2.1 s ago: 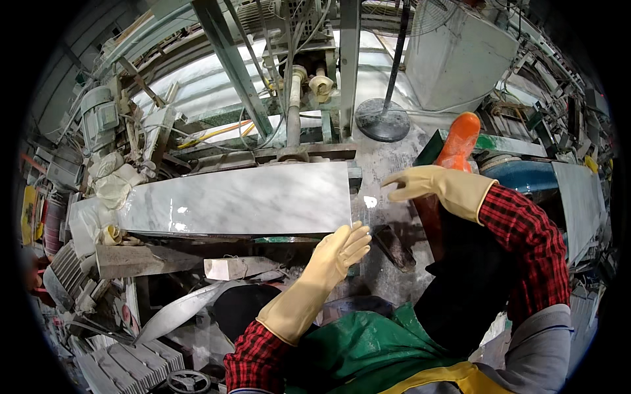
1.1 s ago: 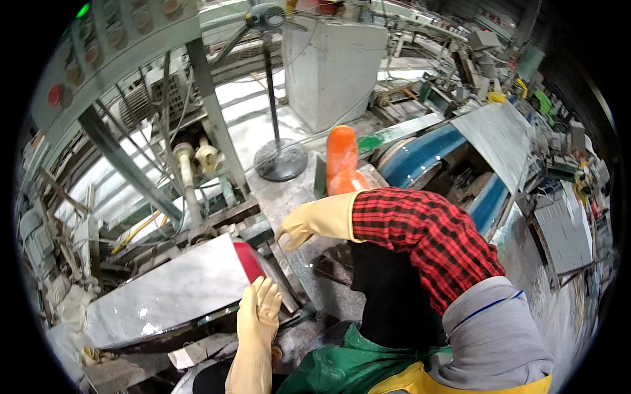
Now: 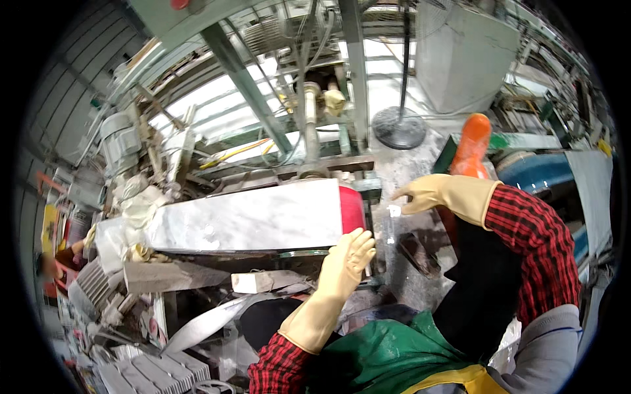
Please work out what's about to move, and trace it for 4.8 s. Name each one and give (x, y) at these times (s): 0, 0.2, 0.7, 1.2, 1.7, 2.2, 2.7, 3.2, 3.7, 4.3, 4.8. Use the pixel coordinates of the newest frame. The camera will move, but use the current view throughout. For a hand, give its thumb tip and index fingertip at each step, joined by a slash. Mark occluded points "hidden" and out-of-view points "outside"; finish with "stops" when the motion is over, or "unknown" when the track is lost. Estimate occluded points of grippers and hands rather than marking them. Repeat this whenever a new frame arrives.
left hand: (347, 236)/(358, 230) (345, 234)/(358, 230) (343, 233)/(356, 228) (339, 232)/(351, 226) (343, 231)/(356, 225) (346, 232)/(358, 227) (346, 234)/(357, 229) (363, 244)/(369, 246) (360, 245)/(368, 244) (367, 258)/(374, 260) (380, 299)/(377, 300)
right hand: (403, 213)/(395, 199) (404, 214)/(395, 198) (406, 213)/(397, 198) (405, 212)/(397, 200) (407, 212)/(397, 197) (405, 212)/(394, 198) (399, 215)/(389, 201) (373, 214)/(362, 202) (377, 212)/(362, 200) (390, 185)/(374, 167) (549, 170)/(550, 163)

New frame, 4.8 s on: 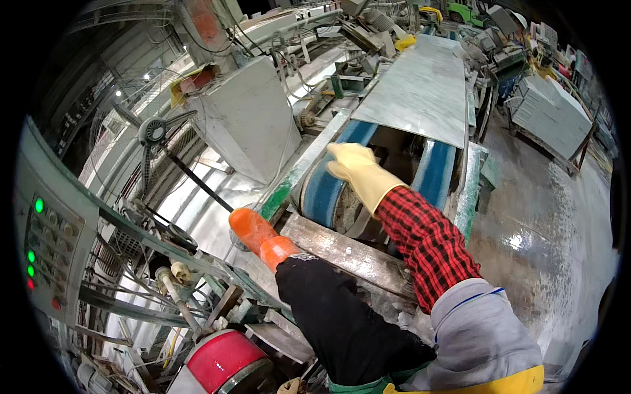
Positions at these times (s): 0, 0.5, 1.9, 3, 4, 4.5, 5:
white rectangular marble tile: (411, 120) (409, 119) (389, 156) (180, 273) (209, 366) stops
left hand: (300, 382)/(306, 381) (303, 361)/(309, 364) (297, 376)/(302, 375) (200, 363)/(204, 333) (202, 387)/(203, 374) (210, 382)/(209, 372) (229, 368)/(235, 357)
right hand: (334, 165)/(333, 154) (412, 135)/(416, 127) (412, 158)/(413, 148) (224, 246)/(204, 245) (230, 283)/(242, 285) (234, 277)/(246, 276) (233, 293)/(243, 288)

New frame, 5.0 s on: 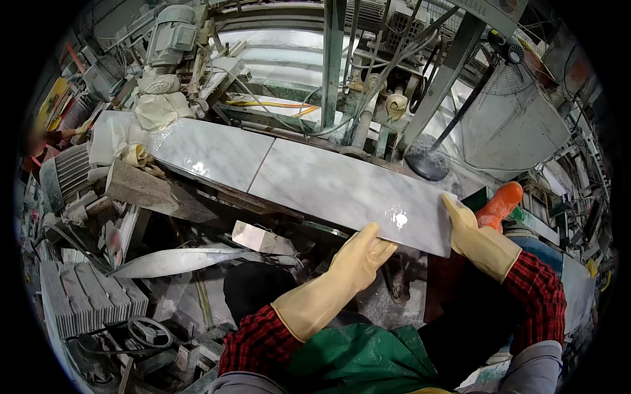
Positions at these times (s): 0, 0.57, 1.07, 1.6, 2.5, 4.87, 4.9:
white rectangular marble tile: (353, 192) (346, 195) (342, 194) (340, 190) (320, 186) (298, 176) (298, 176)
left hand: (376, 227)/(384, 225) (375, 249)/(368, 236) (370, 233)/(377, 241) (370, 231)/(373, 243) (376, 263)/(380, 248) (389, 248)/(394, 256) (389, 247)/(394, 256)
right hand: (443, 196)/(440, 200) (423, 212)/(419, 217) (402, 204)/(406, 210) (401, 211)/(411, 217) (491, 17)/(487, 21) (469, 4)/(486, 15) (465, 24)/(481, 32)

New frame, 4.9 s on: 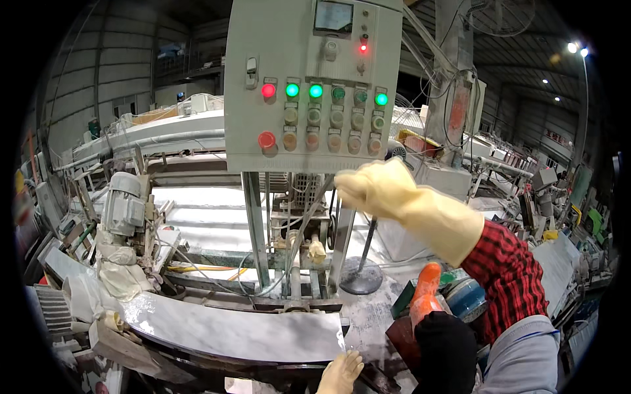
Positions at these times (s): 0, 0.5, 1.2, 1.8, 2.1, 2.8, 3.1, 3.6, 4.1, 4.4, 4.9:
left hand: (352, 359)/(360, 363) (340, 357)/(347, 354) (338, 353)/(345, 351) (335, 354)/(341, 352) (337, 351)/(343, 351) (334, 353)/(341, 350) (342, 353)/(346, 351) (349, 352)/(354, 350) stops
right hand: (345, 194)/(356, 192) (372, 334)/(365, 327) (387, 348)/(374, 339) (378, 339)/(371, 335) (372, 349)/(359, 343) (376, 356)/(362, 352) (379, 356)/(365, 352) (386, 354)/(371, 346) stops

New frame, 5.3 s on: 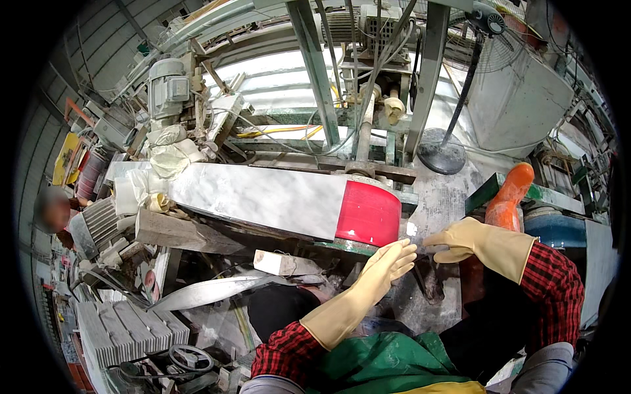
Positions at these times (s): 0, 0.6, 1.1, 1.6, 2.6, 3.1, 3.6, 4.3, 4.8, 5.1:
left hand: (397, 244)/(406, 241) (397, 244)/(406, 241) (397, 244)/(405, 240) (397, 243)/(405, 241) (397, 244)/(406, 240) (397, 244)/(406, 240) (397, 244)/(406, 240) (397, 244)/(405, 240) (396, 243)/(405, 239) (388, 234)/(396, 230)

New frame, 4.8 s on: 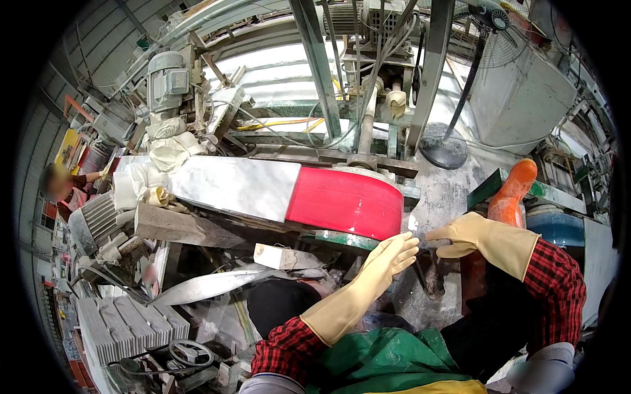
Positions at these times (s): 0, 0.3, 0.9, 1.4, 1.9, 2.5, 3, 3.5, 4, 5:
left hand: (399, 238)/(407, 234) (390, 228)/(399, 224) (380, 220)/(389, 215) (377, 218)/(386, 213) unknown
right hand: (441, 253)/(429, 238) (441, 253)/(429, 237) (441, 252)/(431, 238) (441, 252)/(430, 237) (441, 252)/(430, 238) (442, 252)/(431, 239) (441, 253)/(433, 238) (442, 254)/(431, 238) (440, 253)/(429, 237) (559, 207)/(565, 198)

